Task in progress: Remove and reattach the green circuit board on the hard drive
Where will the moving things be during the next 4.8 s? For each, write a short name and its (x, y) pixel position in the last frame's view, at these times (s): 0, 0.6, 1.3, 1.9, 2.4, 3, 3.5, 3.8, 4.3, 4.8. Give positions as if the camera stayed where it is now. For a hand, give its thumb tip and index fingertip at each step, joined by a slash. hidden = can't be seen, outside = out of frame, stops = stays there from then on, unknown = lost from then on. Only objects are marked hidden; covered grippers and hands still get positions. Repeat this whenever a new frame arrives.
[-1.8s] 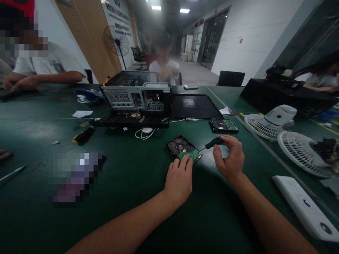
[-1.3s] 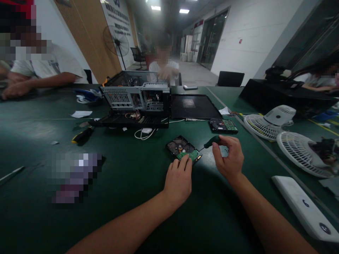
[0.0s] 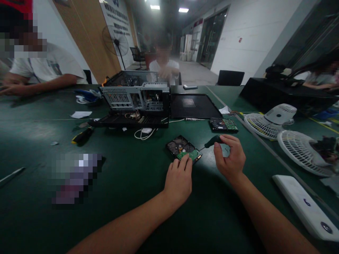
dark green-handled screwdriver: (211, 143) (213, 142) (213, 142) (212, 142) (212, 143) (212, 144) (213, 142) (216, 144) (242, 140) (230, 147)
left hand: (187, 174)/(192, 158) (186, 174)/(192, 158) (187, 174)/(192, 158) (187, 173)/(192, 158) (186, 173)/(191, 157) (188, 169)/(189, 156) stops
right hand: (215, 144)/(220, 138) (216, 145)/(221, 137) (215, 145)/(220, 137) (213, 146)/(219, 138) (214, 145)/(221, 139) (213, 145)/(221, 137) (212, 145)/(222, 136) (209, 144)/(218, 136) (236, 136)/(241, 132) (228, 147)/(229, 148)

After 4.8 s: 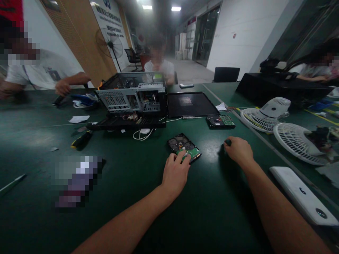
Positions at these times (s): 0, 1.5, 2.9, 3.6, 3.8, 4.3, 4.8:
black hard drive with green circuit board: (184, 148) (186, 149) (198, 154) stops
dark green-handled screwdriver: (228, 143) (211, 148) (203, 153) stops
left hand: (188, 164)/(191, 157) (188, 164)/(191, 154) (190, 169)/(200, 164) stops
right hand: (225, 143)/(227, 144) (207, 148)/(203, 146) (198, 152)/(196, 152) stops

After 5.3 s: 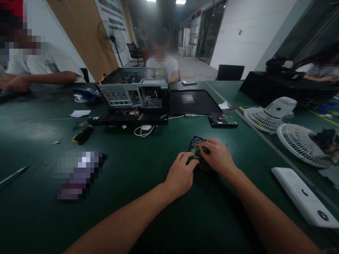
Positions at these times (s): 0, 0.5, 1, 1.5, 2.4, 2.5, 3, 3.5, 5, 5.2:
black hard drive with green circuit board: (200, 152) (202, 154) (197, 154) (197, 154) (191, 151) stops
dark green-handled screwdriver: (206, 150) (223, 142) (228, 139) (225, 148) (213, 135) (212, 129) (204, 121) (202, 130) (200, 133) (201, 133)
left hand: (191, 167)/(200, 161) (202, 172)/(201, 162) (199, 172)/(190, 152) (195, 169)/(189, 153) (186, 164)/(183, 148) (186, 164)/(183, 148) (186, 164)/(183, 148) (186, 164)/(183, 146) (179, 150)/(179, 143) (179, 150)/(179, 142)
right hand: (202, 148)/(200, 148) (213, 140)/(213, 140) (221, 139)/(220, 142) (223, 135)/(218, 136) (212, 122)/(215, 122) (208, 116)/(211, 117) (197, 121)/(203, 110) (203, 132)/(199, 129) (200, 134)/(196, 131) (200, 133)/(196, 131)

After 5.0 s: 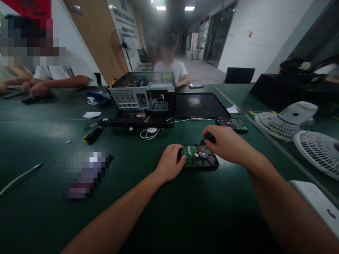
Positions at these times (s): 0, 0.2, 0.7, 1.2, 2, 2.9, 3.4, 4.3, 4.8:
dark green-handled screwdriver: (208, 138) (208, 138) (208, 137) (208, 137) (176, 152) (176, 152) (199, 145) (207, 139) (207, 139)
left hand: (184, 155)/(184, 147) (185, 155)/(185, 147) (184, 155)/(185, 147) (181, 152)/(183, 145) (180, 151)/(180, 144) (181, 150)/(180, 144) (180, 148)/(182, 146) (186, 156)/(185, 148) (186, 157)/(185, 149)
right hand: (207, 139)/(203, 136) (207, 139)/(203, 136) (208, 138)/(204, 135) (208, 138)/(204, 135) (180, 169)/(176, 167) (179, 171)/(171, 165) (200, 153)/(193, 151) (209, 139)/(203, 136) (210, 139)/(203, 137)

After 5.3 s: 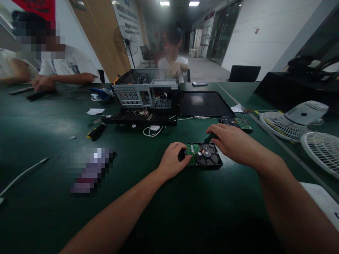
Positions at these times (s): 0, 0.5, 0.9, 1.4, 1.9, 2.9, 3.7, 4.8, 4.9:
dark green-handled screwdriver: (210, 138) (204, 136) (207, 138) (206, 137) (204, 135) stops
right hand: (212, 138)/(205, 133) (209, 133)/(199, 131) (205, 133)/(207, 133) (205, 132)/(204, 132) (206, 129)/(199, 126) (206, 130)/(200, 123) (207, 130)/(203, 126) (206, 128)/(205, 123) (206, 128)/(206, 124)

